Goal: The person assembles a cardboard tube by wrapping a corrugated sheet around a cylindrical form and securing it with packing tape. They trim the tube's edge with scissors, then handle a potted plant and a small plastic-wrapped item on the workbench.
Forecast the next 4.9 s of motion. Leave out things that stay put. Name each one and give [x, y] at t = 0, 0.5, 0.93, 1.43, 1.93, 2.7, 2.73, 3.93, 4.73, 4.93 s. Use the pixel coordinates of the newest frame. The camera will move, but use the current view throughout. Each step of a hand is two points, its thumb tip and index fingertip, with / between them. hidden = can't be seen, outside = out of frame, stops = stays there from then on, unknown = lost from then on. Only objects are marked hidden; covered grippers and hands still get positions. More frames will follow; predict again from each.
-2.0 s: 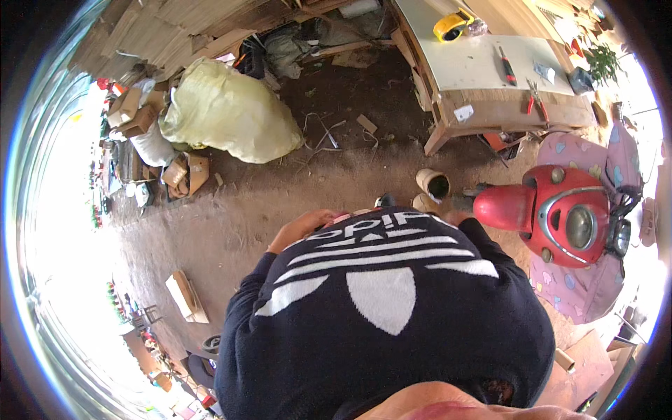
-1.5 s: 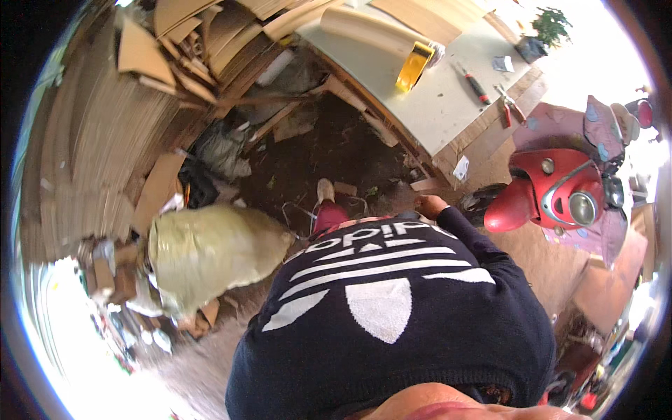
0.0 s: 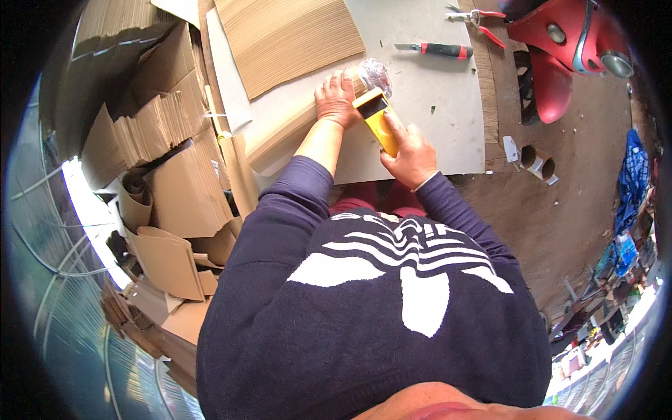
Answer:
rolled corrugated cardboard tube: [313, 115] [311, 99] [291, 81] [298, 77] [296, 122] [277, 147] [275, 147] [283, 144] [301, 129] [301, 127]
yellow packing tape dispenser: [379, 121] [379, 110] [344, 61] [361, 76] [357, 99] [340, 125] [338, 125] [330, 111] [390, 142] [387, 136]
left hand: [357, 102]/[346, 70] [351, 88]/[345, 55] [337, 70]/[322, 34] [333, 64]/[322, 25] [319, 93]/[310, 65] [318, 132]/[294, 102] [316, 128]/[291, 99] [302, 108]/[299, 81] [351, 113]/[324, 78] [344, 113]/[320, 74]
right hand: [388, 153]/[389, 115] [390, 140]/[384, 106] [356, 93]/[353, 60] [373, 105]/[368, 77] [367, 126]/[359, 97] [351, 146]/[341, 121] [350, 145]/[340, 120] [357, 133]/[343, 107] [404, 172]/[398, 135] [401, 161]/[395, 131]

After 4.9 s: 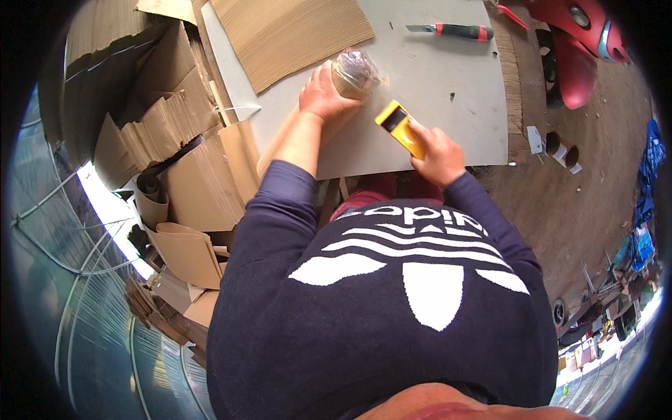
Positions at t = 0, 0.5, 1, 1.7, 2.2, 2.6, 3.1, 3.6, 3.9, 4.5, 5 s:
rolled corrugated cardboard tube: [313, 115] [281, 94] [289, 85] [295, 102] [297, 87] [361, 141] [320, 110] [302, 75] [289, 74] [298, 54] [354, 104]
yellow packing tape dispenser: [402, 129] [333, 81] [346, 71] [342, 87] [358, 77] [430, 156] [392, 118] [361, 70] [361, 87] [348, 50] [416, 128]
left hand: [356, 101]/[327, 62] [331, 70]/[295, 36] [317, 62]/[306, 32] [341, 82]/[304, 53] [322, 72]/[305, 42] [383, 121]/[389, 94] [372, 99]/[345, 61] [329, 63]/[308, 30] [341, 55]/[313, 20] [324, 39]/[321, 11] [389, 98]/[390, 63]
right hand: [419, 154]/[411, 123] [359, 109]/[348, 74] [365, 88]/[354, 64] [368, 118]/[359, 82] [377, 97]/[368, 71] [438, 181]/[438, 146] [411, 153]/[407, 116] [376, 99]/[371, 67] [377, 120]/[374, 83] [360, 64]/[358, 45] [420, 151]/[425, 122]

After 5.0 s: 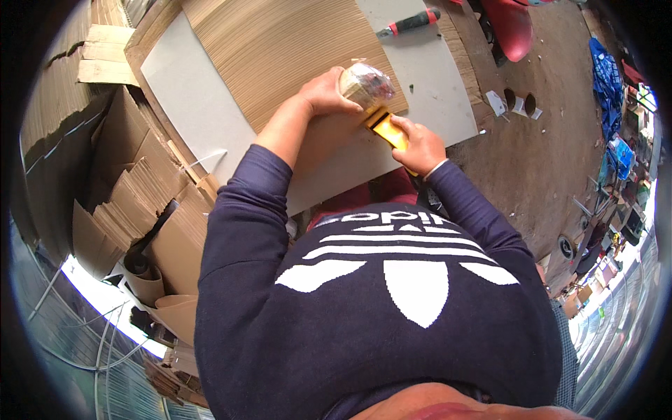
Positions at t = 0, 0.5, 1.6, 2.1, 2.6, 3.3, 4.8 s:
rolled corrugated cardboard tube: [320, 124] [320, 132] [352, 160] [362, 172] [363, 172] [371, 181] [354, 158]
yellow packing tape dispenser: [387, 129] [442, 145] [400, 75] [419, 78] [451, 122] [456, 107] [463, 143]
left hand: [353, 108]/[343, 74] [364, 120]/[345, 74] [376, 84]/[366, 84] [394, 117]/[390, 96] [379, 122]/[374, 112] [417, 158]/[410, 134] [392, 172]/[388, 124]
right hand: [398, 150]/[394, 121] [445, 157]/[456, 124] [410, 96]/[417, 61] [420, 90]/[438, 61] [457, 131]/[466, 112] [457, 122]/[473, 96] [478, 162]/[479, 133]

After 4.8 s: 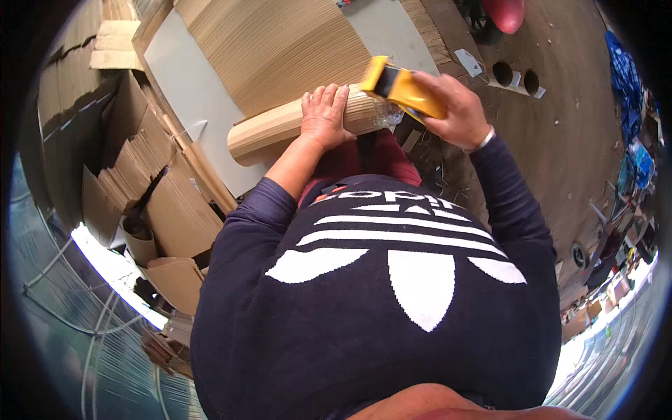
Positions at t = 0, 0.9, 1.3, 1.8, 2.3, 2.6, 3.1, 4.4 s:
rolled corrugated cardboard tube: [310, 122] [308, 115] [307, 91] [304, 82] [291, 75] [294, 89] [295, 119] [298, 89]
yellow packing tape dispenser: [402, 90] [417, 99] [412, 98] [401, 180] [330, 120] [344, 149] [367, 74] [396, 192]
left hand: [352, 137]/[343, 87] [353, 135]/[364, 90] [368, 101]/[374, 54] [368, 95]/[382, 52] [365, 85]/[375, 42] [353, 107]/[356, 59] [346, 132]/[317, 85] [362, 107]/[360, 57]
right hand: [427, 114]/[417, 76] [442, 106]/[422, 88] [419, 105]/[416, 76] [403, 189]/[407, 162] [329, 118]/[313, 100] [352, 152]/[341, 131] [389, 88]/[372, 52] [398, 199]/[399, 173]

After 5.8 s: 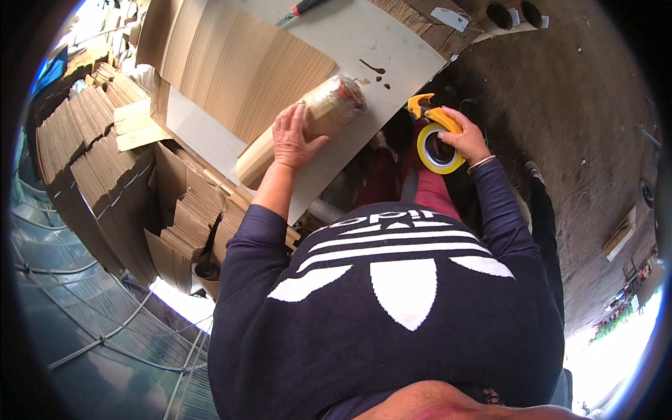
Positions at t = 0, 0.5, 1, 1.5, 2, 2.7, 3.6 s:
rolled corrugated cardboard tube: [297, 131] [318, 141] [311, 142] [249, 146] [246, 133] [259, 179] [303, 242]
yellow packing tape dispenser: [437, 134] [439, 117] [431, 112] [435, 100] [436, 84] [424, 83] [402, 102]
left hand: [324, 139]/[303, 103] [292, 167]/[272, 162] [260, 195]/[260, 193] [194, 186]/[181, 174] [213, 173]/[202, 176] [221, 204]/[163, 192] [272, 241]/[242, 217]
right hand: [440, 135]/[441, 110] [443, 121]/[447, 93] [436, 116]/[436, 86] [439, 103]/[440, 73] [440, 89]/[440, 58] [428, 88]/[427, 51] [414, 119]/[413, 60]

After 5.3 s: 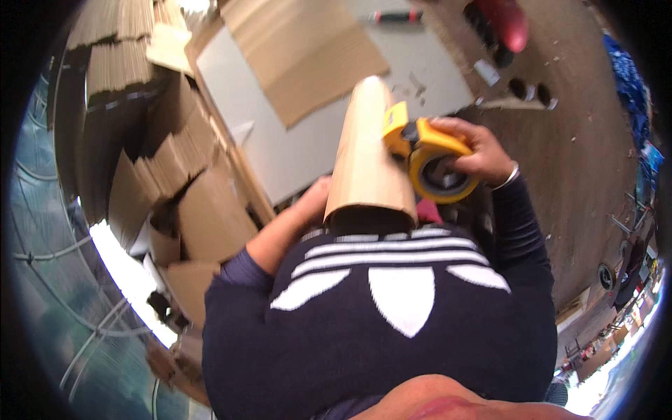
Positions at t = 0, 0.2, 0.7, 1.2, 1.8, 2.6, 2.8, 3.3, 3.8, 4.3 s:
rolled corrugated cardboard tube: [370, 157] [361, 156] [350, 158] [316, 173] [297, 179] [296, 175] [289, 171] [284, 165] [305, 164] [326, 126]
yellow packing tape dispenser: [433, 155] [421, 144] [401, 160] [345, 137] [329, 165] [365, 138] [328, 144] [457, 67] [463, 55] [465, 56]
left hand: [348, 186]/[355, 184] [348, 208]/[350, 179] [305, 209]/[304, 173] [301, 213]/[288, 187] [282, 226]/[271, 195] [273, 225]/[271, 203] [265, 206]/[264, 188] [241, 172]/[249, 152] [249, 182]/[247, 168] [256, 129]/[258, 115]
right hand: [450, 166]/[428, 124] [433, 154]/[407, 115] [410, 160]/[377, 132] [352, 137]/[320, 124] [338, 161]/[309, 154] [371, 143]/[365, 114] [344, 148]/[340, 113] [460, 65]/[464, 59] [468, 50]/[472, 47] [471, 38]/[481, 30]

